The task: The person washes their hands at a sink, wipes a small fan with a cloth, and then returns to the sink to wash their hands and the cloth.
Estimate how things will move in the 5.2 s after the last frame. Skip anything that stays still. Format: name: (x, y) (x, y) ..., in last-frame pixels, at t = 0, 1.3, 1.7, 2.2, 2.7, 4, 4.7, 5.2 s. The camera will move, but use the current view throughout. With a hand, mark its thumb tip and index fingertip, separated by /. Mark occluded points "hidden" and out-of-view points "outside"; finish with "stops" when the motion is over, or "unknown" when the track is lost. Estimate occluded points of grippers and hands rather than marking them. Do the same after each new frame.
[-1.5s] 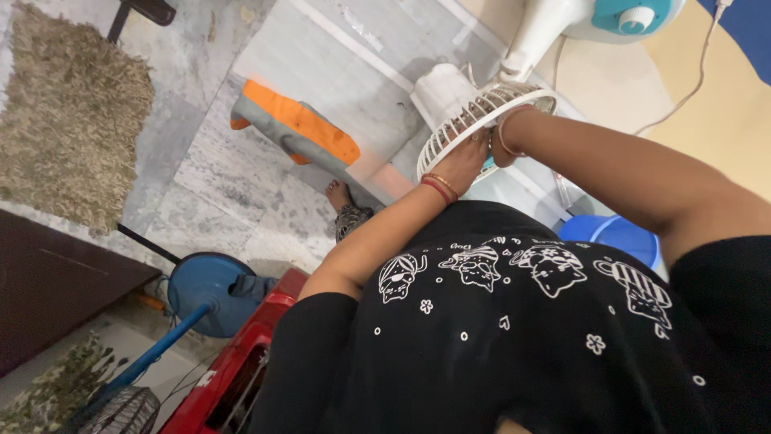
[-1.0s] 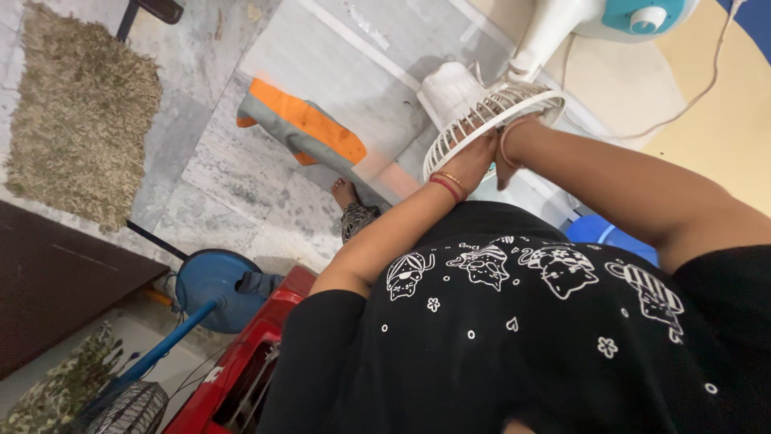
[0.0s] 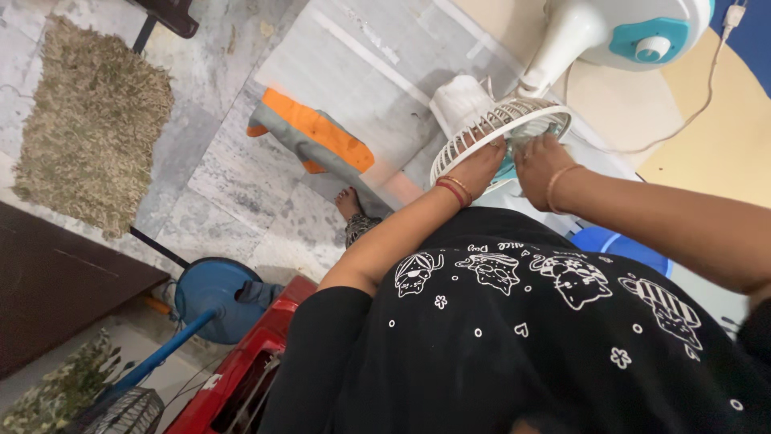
small grey cloth: (530, 130) hidden hidden (545, 132) (527, 141) (529, 151) (533, 237) (529, 243)
left hand: (489, 158)/(494, 134) (492, 157)/(496, 141) (491, 159)/(497, 148) (492, 156)/(499, 141) (488, 161)/(495, 143) (451, 192)/(457, 183) (508, 159)/(527, 140) (503, 169)/(509, 146)
right hand: (526, 188)/(522, 149) (509, 191)/(537, 161) (525, 172)/(522, 160) (537, 183)/(554, 158) (520, 144)/(527, 153) (535, 137)/(526, 135) (553, 244)/(554, 216) (548, 238)/(544, 222)

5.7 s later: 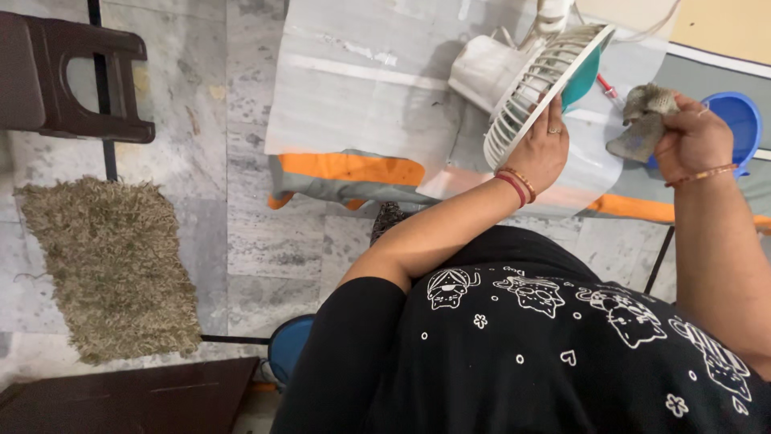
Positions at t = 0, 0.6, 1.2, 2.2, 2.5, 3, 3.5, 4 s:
small grey cloth: (643, 121) (618, 109) (596, 98) (595, 105) (617, 119) (615, 126) (631, 116) (605, 130)
left hand: (557, 139)/(553, 118) (551, 142)/(550, 123) (540, 146)/(539, 120) (537, 144)/(537, 119) (533, 154)/(530, 137) (532, 180)/(529, 180) (613, 102)/(591, 97) (602, 95)/(615, 110)
right hand: (669, 114)/(647, 91) (565, 117)/(563, 98) (556, 139)/(540, 98) (600, 100)/(591, 74) (623, 112)/(618, 96) (634, 111)/(623, 100) (674, 103)/(645, 90) (619, 149)/(616, 120)

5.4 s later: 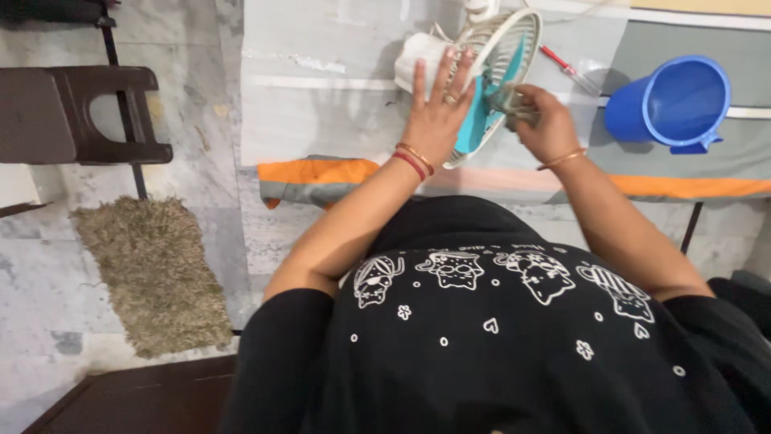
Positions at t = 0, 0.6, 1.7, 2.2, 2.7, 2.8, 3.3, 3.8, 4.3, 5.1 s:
white table fan with turquoise blades: (482, 78) (492, 77) (499, 81) (499, 84) (495, 82) (493, 80) (485, 75) (495, 80) (501, 77) (498, 73)
small grey cloth: (512, 105) (479, 123) (483, 123) (477, 115) (469, 121) (475, 111) (474, 123) (501, 125) (499, 66) (509, 62)
left hand: (459, 115)/(472, 87) (452, 108)/(450, 88) (481, 94)/(478, 92) (480, 95)/(477, 91) (479, 94)/(480, 90) (479, 94)/(479, 90) (483, 91)/(479, 87) (474, 119)/(484, 87) (492, 123)/(490, 38) (486, 122)/(484, 40)
right hand: (512, 119)/(513, 94) (477, 137)/(471, 110) (480, 129)/(480, 120) (471, 127)/(469, 113) (456, 139)/(451, 124) (466, 125)/(462, 112) (469, 130)/(465, 114) (503, 131)/(497, 124) (496, 83)/(498, 50) (508, 63)/(500, 56)

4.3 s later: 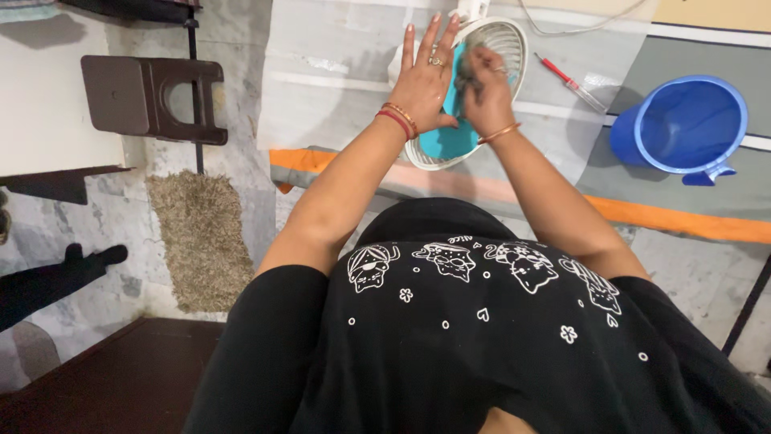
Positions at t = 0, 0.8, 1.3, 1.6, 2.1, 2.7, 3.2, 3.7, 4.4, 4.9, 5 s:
white table fan with turquoise blades: (461, 82) (460, 78) (465, 84) (461, 77) (463, 78) (463, 79) (465, 80) (464, 80) (438, 81) stops
small grey cloth: (469, 72) (479, 69) (473, 103) (478, 123) (482, 119) (495, 104) (488, 117) (477, 125) (497, 101) (175, 189) (133, 220)
left hand: (454, 126)/(450, 44) (450, 125)/(446, 45) (453, 122)/(450, 49) (452, 122)/(450, 48) (451, 120)/(450, 47) (450, 121)/(451, 48) (450, 119)/(449, 49) (449, 120)/(446, 48) (367, 149)/(342, 96) (184, 256)/(134, 243) (162, 279)/(113, 273)
right hand: (468, 89)/(465, 56) (480, 70)/(470, 63) (477, 107)/(470, 98) (483, 123)/(481, 116) (496, 119)/(496, 112) (490, 109)/(491, 102) (495, 102)/(493, 103) (475, 124)/(475, 122) (515, 97)/(507, 77) (183, 179)/(155, 174) (136, 210)/(111, 211)

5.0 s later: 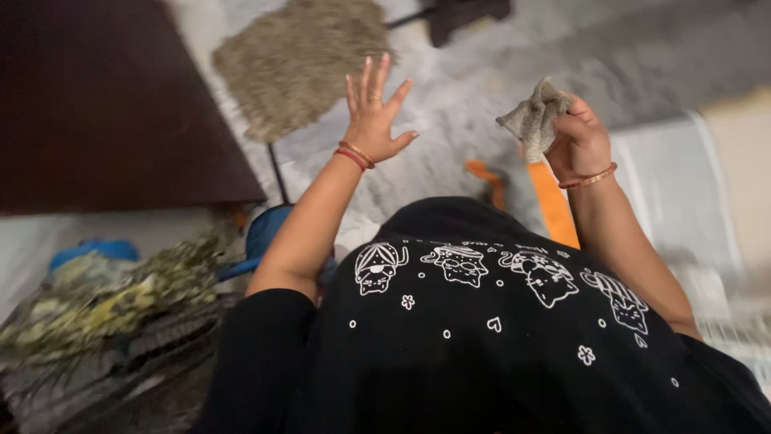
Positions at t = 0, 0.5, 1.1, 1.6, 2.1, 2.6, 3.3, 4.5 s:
small grey cloth: (536, 118) outside outside outside outside outside outside outside
left hand: (416, 135)/(411, 81) (299, 29)/outside outside outside outside outside outside outside
right hand: (554, 120)/(549, 96) outside outside outside outside outside outside outside

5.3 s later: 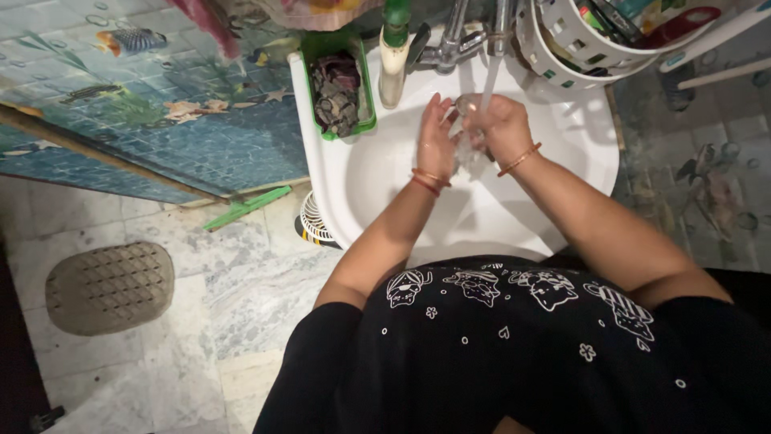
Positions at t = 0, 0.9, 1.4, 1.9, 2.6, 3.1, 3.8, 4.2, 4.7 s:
small grey cloth: (471, 133) (471, 127) (480, 133) (479, 133) (464, 147) (463, 139) (482, 140) (468, 141) (480, 147)
left hand: (434, 108)/(439, 92) (452, 115)/(470, 112) (475, 126)/(479, 126) (473, 122)/(486, 121) (449, 121)/(475, 109) (442, 118)/(462, 123) (476, 142)/(479, 124) (462, 127)/(465, 122) (474, 113)/(476, 128)
right hand: (473, 111)/(465, 106) (485, 105)/(478, 96) (468, 109)/(466, 102) (473, 121)/(472, 116) (459, 136)/(468, 114) (471, 114)/(465, 127) (463, 105)/(449, 102) (466, 121)/(454, 112) (482, 116)/(462, 123)

